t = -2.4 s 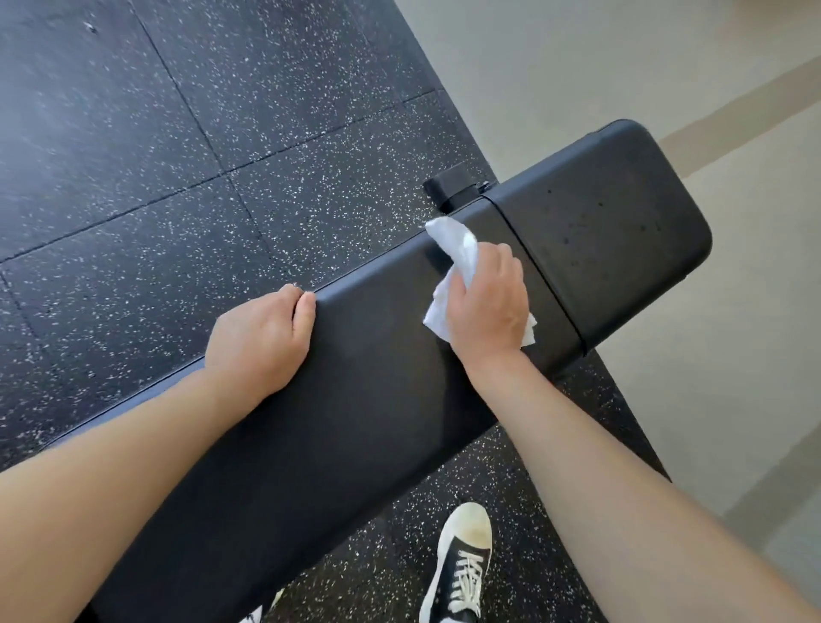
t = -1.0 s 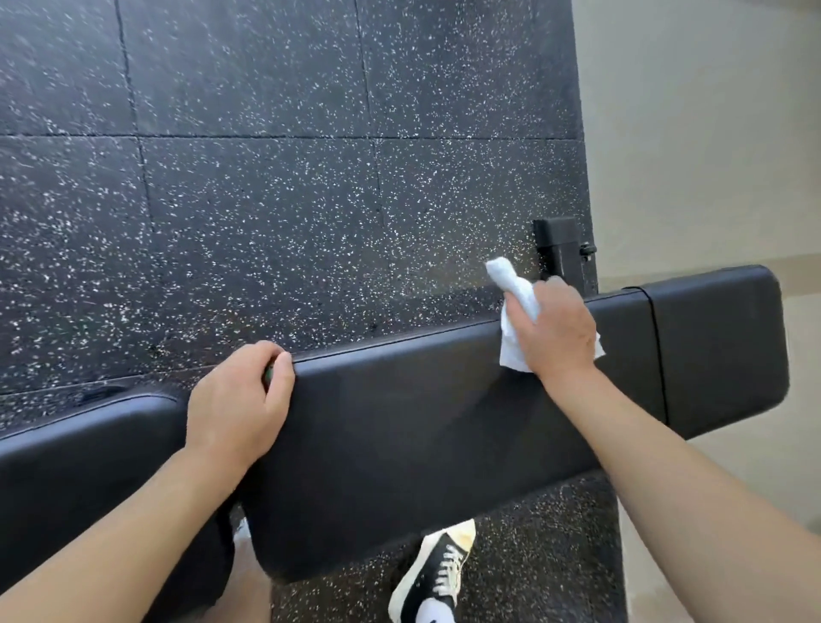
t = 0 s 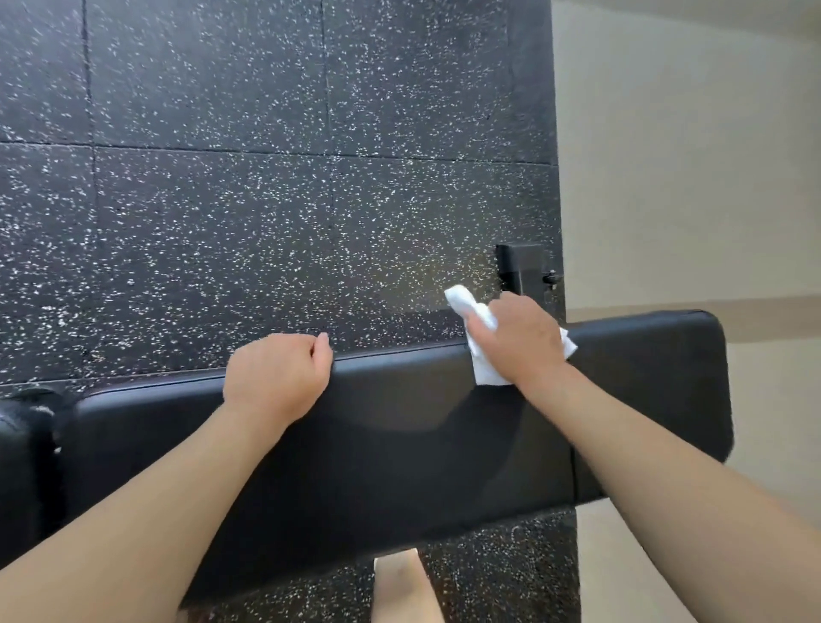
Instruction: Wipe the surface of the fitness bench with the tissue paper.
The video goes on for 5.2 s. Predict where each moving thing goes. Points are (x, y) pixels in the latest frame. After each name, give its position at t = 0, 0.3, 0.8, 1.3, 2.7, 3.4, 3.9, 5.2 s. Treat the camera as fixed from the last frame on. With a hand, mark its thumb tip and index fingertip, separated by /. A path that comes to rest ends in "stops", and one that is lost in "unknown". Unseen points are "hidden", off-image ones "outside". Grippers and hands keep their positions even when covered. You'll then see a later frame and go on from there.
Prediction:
white tissue paper: (490, 337) (384, 352) (492, 335) (275, 364) (111, 557) (341, 526) (547, 499) (410, 554)
left hand: (317, 335)/(301, 373) (303, 341)/(294, 374) (310, 342)/(296, 370) (163, 389)/(178, 381) outside (229, 487)/(265, 444) (455, 483)/(489, 450) (451, 482)/(488, 451)
right hand: (476, 306)/(501, 334) (370, 329)/(387, 338) (475, 309)/(497, 330) (246, 335)/(284, 361) (113, 562)/(114, 549) (335, 520)/(348, 498) (553, 493)/(565, 492) (432, 560)/(420, 551)

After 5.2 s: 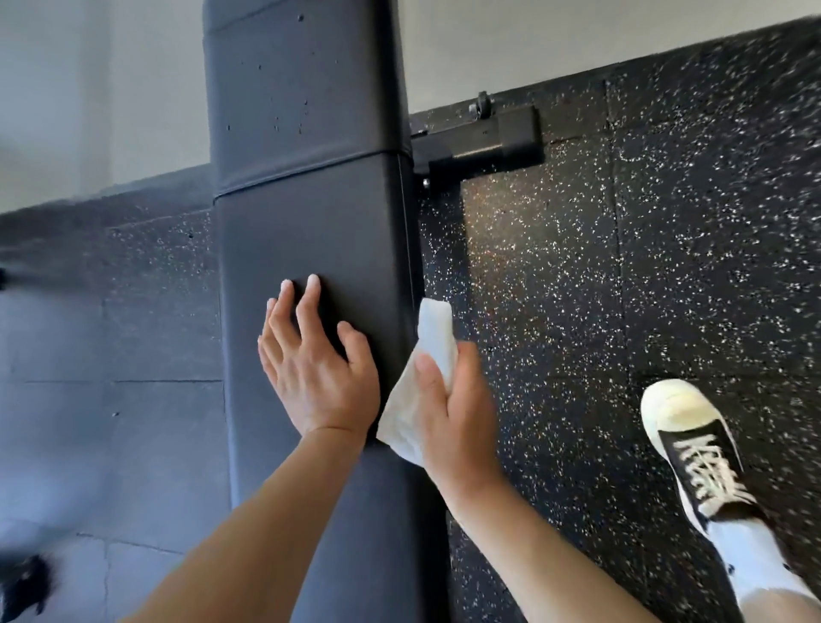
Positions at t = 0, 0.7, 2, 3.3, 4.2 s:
white tissue paper: (419, 383) (423, 329) (418, 382) outside (358, 558)
left hand: (340, 328)/(311, 281) (340, 330)/(306, 285) (330, 339)/(319, 303) (347, 599)/(336, 531) (348, 593)/(325, 533)
right hand: (425, 356)/(432, 363) (418, 301)/(425, 310) (428, 370)/(436, 374) outside (373, 562)/(362, 543)

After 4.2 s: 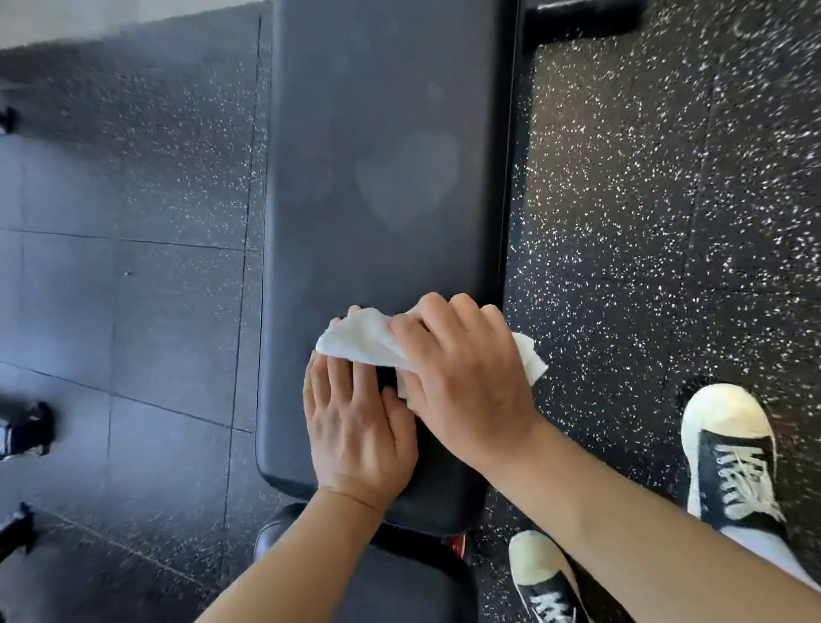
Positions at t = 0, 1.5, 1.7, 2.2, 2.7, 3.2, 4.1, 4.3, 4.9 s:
white tissue paper: (404, 347) (251, 270) (257, 282) outside outside outside outside outside outside
left hand: (384, 387)/(367, 326) (398, 394)/(383, 322) (404, 387)/(392, 332) (353, 134)/(323, 104) outside outside/(299, 3) outside outside/(297, 7) outside
right hand: (419, 353)/(410, 332) (238, 261)/(238, 250) (248, 277)/(246, 265) outside outside outside outside outside outside

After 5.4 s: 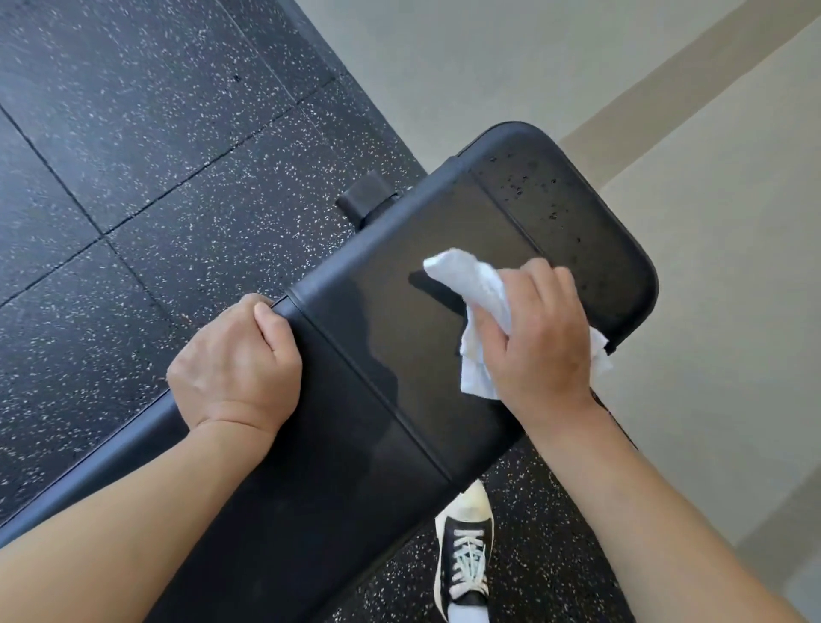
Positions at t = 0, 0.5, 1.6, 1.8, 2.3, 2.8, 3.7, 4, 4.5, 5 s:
white tissue paper: (490, 319) (382, 219) (491, 363) (452, 277) (393, 207) (296, 276) (495, 299) (542, 411) (618, 342) (578, 386)
left hand: (253, 306)/(265, 326) (254, 308)/(262, 336) (252, 309)/(265, 324) (252, 308)/(270, 316) (260, 312)/(271, 335) (263, 309)/(273, 334) (356, 334)/(358, 276) (493, 342)/(520, 307) stops
right hand: (485, 294)/(502, 294) (375, 191)/(382, 186) (491, 343)/(501, 336) (445, 261)/(462, 254) (378, 188)/(404, 189) (271, 274)/(304, 270) (484, 283)/(503, 277) (543, 392)/(561, 391) (637, 339)/(632, 348) (593, 373)/(596, 378)

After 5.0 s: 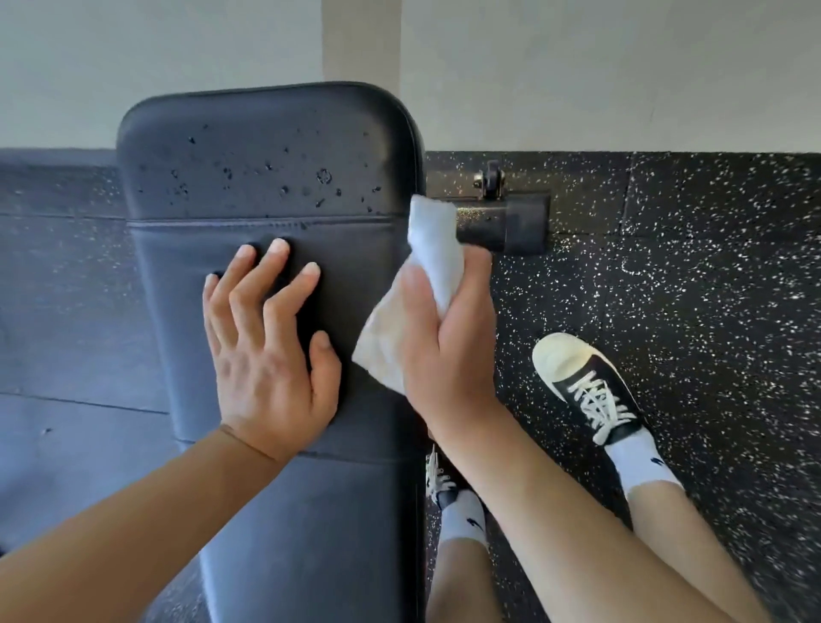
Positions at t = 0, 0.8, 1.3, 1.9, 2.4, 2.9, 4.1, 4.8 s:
white tissue paper: (413, 293) (413, 208) (406, 343) (302, 107) (368, 163) (230, 205) (304, 188) (118, 129)
left hand: (314, 325)/(305, 268) (313, 326)/(305, 269) (316, 327)/(306, 268) (323, 327)/(308, 266) (310, 328)/(305, 271) (136, 277)/(157, 263) (134, 269)/(166, 268) (152, 271)/(169, 270)
right hand: (415, 266)/(428, 263) (421, 194)/(436, 201) (407, 322)/(421, 308) (295, 94)/(321, 73) (360, 146)/(383, 124) (224, 195)/(217, 166) (298, 167)/(286, 144) (77, 132)/(112, 114)

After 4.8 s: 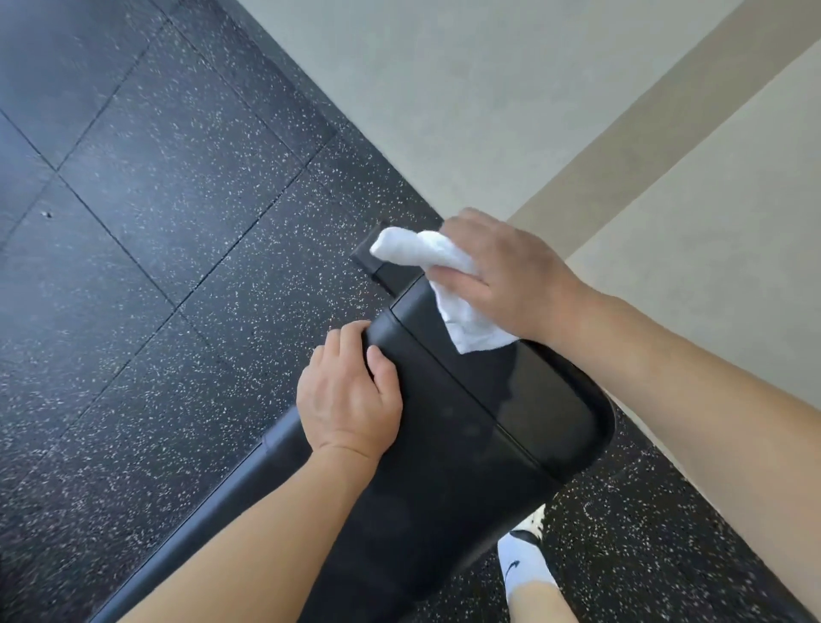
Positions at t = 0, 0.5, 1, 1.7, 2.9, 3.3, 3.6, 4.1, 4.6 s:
white tissue paper: (452, 283) (428, 267) (542, 333) (602, 389) (441, 257) (490, 369) (509, 378) (401, 271) (412, 277)
right hand: (431, 267)/(453, 264) (404, 246)/(434, 255) (533, 310)/(562, 329) (615, 371)/(613, 396) (443, 235)/(453, 228) (511, 365)/(512, 349) (519, 364)/(525, 357) (389, 251)/(403, 250) (397, 257)/(417, 255)

